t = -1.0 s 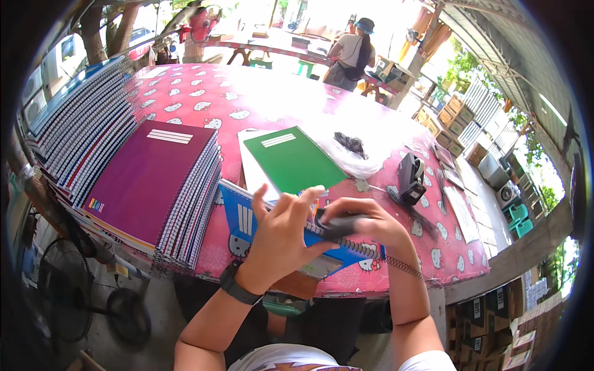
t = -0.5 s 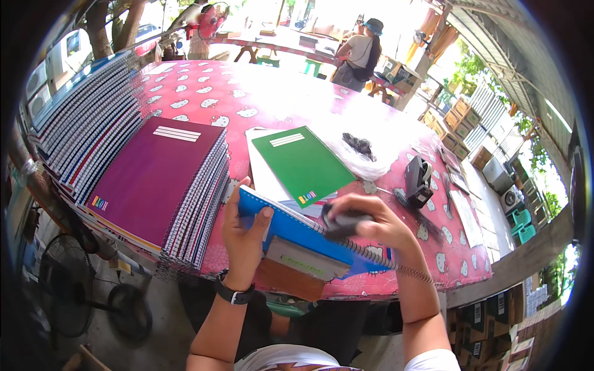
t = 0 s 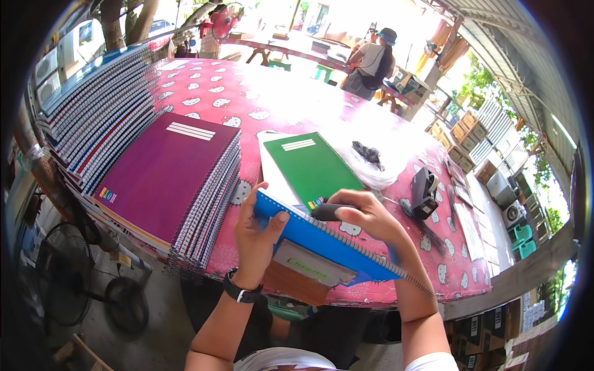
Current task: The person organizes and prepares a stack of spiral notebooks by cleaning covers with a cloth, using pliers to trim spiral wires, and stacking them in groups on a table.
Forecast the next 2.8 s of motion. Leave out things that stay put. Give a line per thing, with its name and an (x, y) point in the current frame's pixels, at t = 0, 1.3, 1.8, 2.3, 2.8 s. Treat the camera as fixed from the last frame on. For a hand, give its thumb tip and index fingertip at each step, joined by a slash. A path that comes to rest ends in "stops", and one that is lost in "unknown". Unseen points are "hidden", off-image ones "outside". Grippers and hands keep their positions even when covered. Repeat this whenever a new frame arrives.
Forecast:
blue spiral notebook: (325, 244) (323, 240) (338, 242) (369, 243) (386, 243)
small black rubber pad: (330, 212) (350, 190) (437, 207) stops
left hand: (286, 213)/(265, 185) (288, 234)/(264, 195) (301, 261)/(283, 249) (288, 256)/(281, 244) (293, 260)/(291, 250)
right hand: (347, 212)/(336, 202) (350, 203)/(359, 183) (440, 221)/(443, 209) (304, 256)/(301, 244) (299, 272)/(302, 253)

